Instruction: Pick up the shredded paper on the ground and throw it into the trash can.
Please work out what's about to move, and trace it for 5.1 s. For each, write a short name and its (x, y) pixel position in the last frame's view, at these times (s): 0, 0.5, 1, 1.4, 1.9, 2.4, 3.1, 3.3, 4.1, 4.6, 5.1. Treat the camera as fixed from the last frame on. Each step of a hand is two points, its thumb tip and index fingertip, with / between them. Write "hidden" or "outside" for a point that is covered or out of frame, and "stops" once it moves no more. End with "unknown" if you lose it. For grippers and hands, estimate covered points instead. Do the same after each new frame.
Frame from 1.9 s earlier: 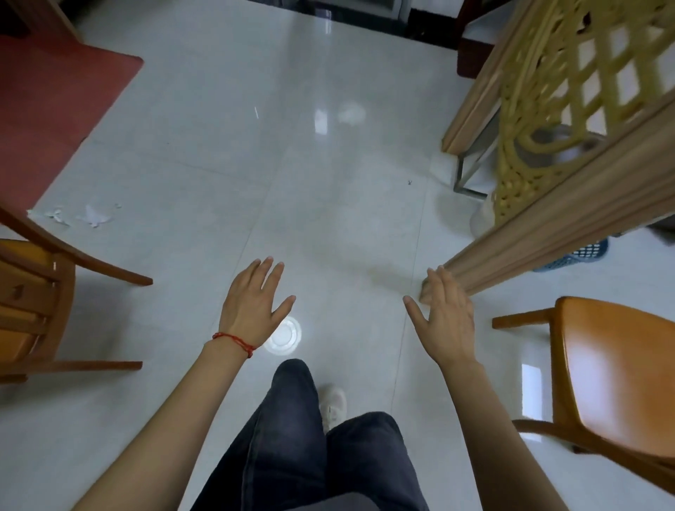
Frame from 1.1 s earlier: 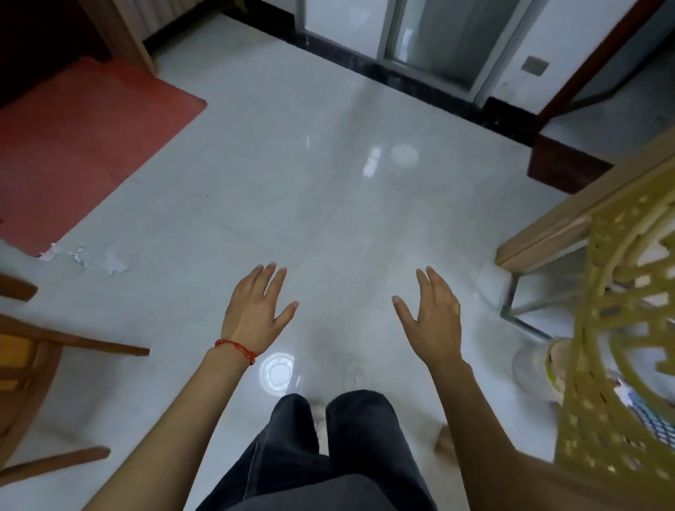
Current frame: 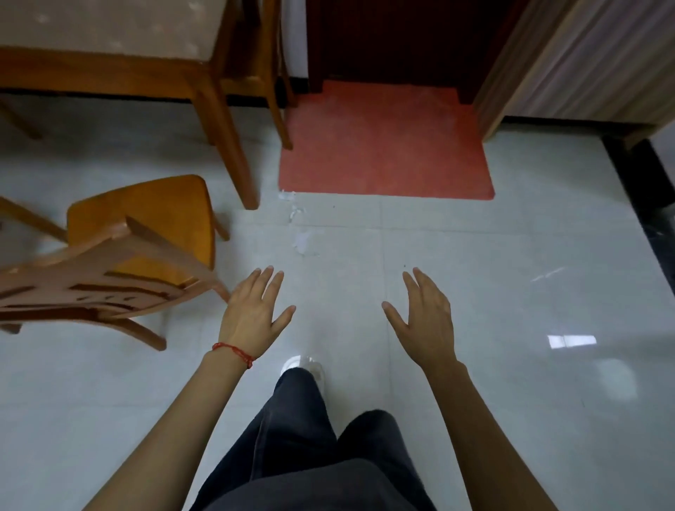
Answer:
large white tissue piece: (303, 244) (303, 244) (303, 244) (303, 244) (303, 244) (303, 244) (297, 251) (294, 257) (295, 254) (294, 241) (289, 213)
small white paper scrap: (311, 254) (311, 254) (311, 254) (311, 254) (311, 254) (311, 254) (311, 254) (311, 254) (317, 238) (325, 230) (329, 200)
left hand: (290, 311)/(274, 284) (294, 186)/(276, 167) (304, 128)/(283, 144) (300, 177)/(286, 185) (296, 234)/(289, 228) (301, 237)/(295, 229) (298, 245)/(297, 242) (296, 247)/(294, 247) (295, 245)/(293, 245) (295, 236)/(294, 234) (292, 210)/(288, 207)
right hand: (384, 300)/(406, 272) (365, 168)/(379, 148) (346, 137)/(352, 125) (329, 178)/(334, 170) (322, 226)/(324, 220) (316, 232)/(317, 224) (319, 242)/(320, 235) (315, 251)/(315, 244) (317, 240)/(316, 236) (321, 232)/(321, 228) (324, 203)/(324, 199)

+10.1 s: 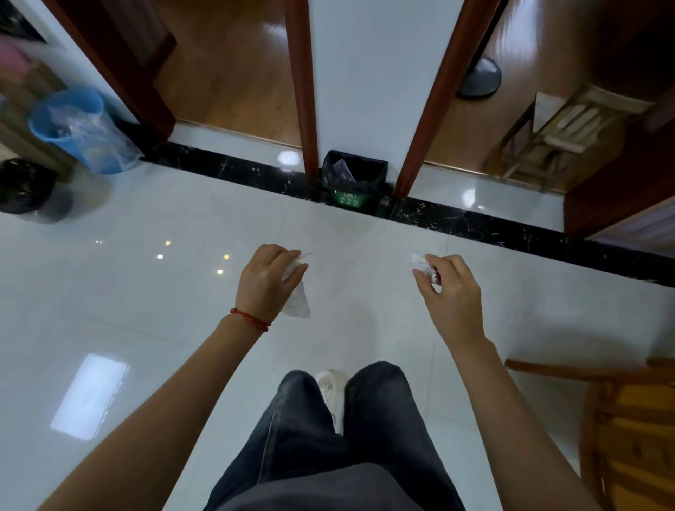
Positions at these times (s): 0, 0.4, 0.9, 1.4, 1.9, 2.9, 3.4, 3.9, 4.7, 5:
large white tissue piece: (296, 287) (317, 188) (329, 125) (334, 132) (349, 158) (358, 162) (358, 162) (358, 162) (358, 162) hidden
small white paper scrap: (426, 270) (424, 159) (412, 100) (393, 114) (386, 151) (368, 143) (369, 152) (369, 152) hidden hidden
left hand: (298, 272)/(294, 260) (326, 168)/(322, 156) (337, 100)/(335, 90) (341, 102)/(338, 98) (353, 142)/(352, 138) (338, 152)/(333, 142) (338, 140)/(332, 130) (349, 84)/(337, 79) (379, 40)/(376, 30) (409, 27)/(409, 31)
right hand: (419, 272)/(427, 258) (419, 162)/(425, 150) (408, 102)/(412, 93) (388, 112)/(393, 107) (382, 149)/(386, 145) (365, 142)/(370, 140) (375, 134)/(383, 129) (412, 83)/(424, 74) (446, 67)/(467, 62) (453, 78)/(479, 83)

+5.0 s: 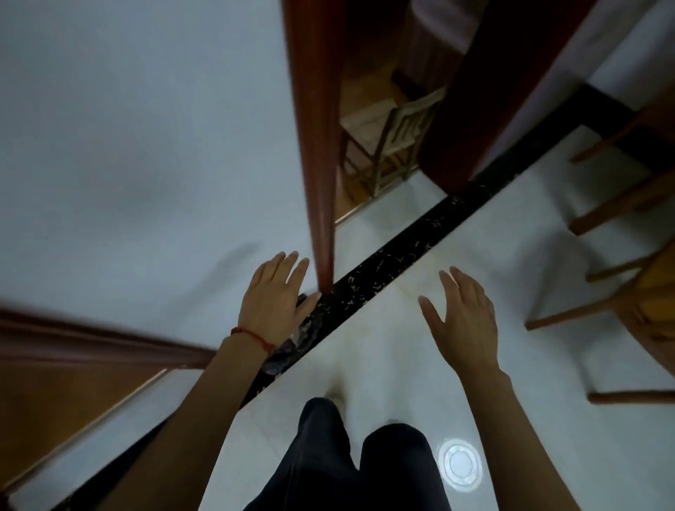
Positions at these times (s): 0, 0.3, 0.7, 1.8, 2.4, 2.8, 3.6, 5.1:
left hand: (320, 290)/(301, 272) (436, 322)/(418, 290) outside/(636, 437) outside unknown
right hand: (422, 297)/(443, 273) (552, 377)/(586, 366) outside outside unknown

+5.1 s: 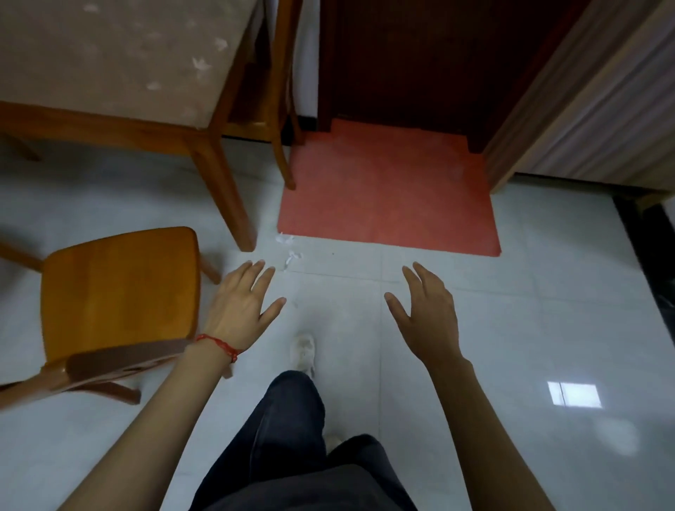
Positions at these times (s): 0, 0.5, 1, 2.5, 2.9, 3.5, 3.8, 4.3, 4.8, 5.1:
twisted printed paper strip: (292, 258) (292, 258) (292, 258) (292, 258) (298, 255) (296, 259) (297, 262) (295, 246) (276, 215) (268, 208)
crumpled white paper wad: (285, 239) (285, 239) (285, 239) (283, 237) (297, 233) (299, 239) (304, 239) (308, 221) (298, 175) (287, 155)
left hand: (285, 296)/(265, 279) (281, 160)/(262, 164) (285, 148)/(267, 166) (295, 254)/(286, 251) (296, 252)/(290, 250) (292, 258)/(290, 255) (291, 261)/(290, 260) (288, 243)/(287, 243) (267, 210)/(266, 210) (259, 208)/(255, 202)
right hand: (387, 292)/(405, 267) (356, 157)/(370, 143) (326, 149)/(328, 140) (289, 242)/(288, 239) (300, 239)/(298, 237) (302, 245)/(301, 242) (306, 245)/(304, 243) (310, 229)/(309, 226) (302, 183)/(298, 178) (293, 166)/(288, 161)

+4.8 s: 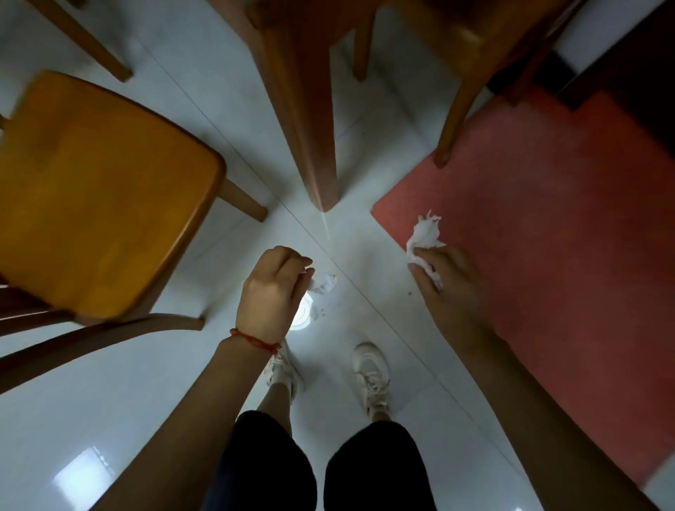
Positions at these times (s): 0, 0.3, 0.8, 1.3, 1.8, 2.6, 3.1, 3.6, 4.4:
twisted printed paper strip: (322, 283) (222, 385) hidden hidden hidden hidden hidden hidden hidden
crumpled white paper wad: (425, 241) (419, 242) (103, 440) outside outside outside outside outside outside
left hand: (306, 272)/(306, 268) (231, 333)/(225, 320) outside outside outside outside outside outside outside
right hand: (418, 263)/(420, 250) (405, 283)/(405, 258) (144, 499)/(95, 500) outside outside outside outside outside outside

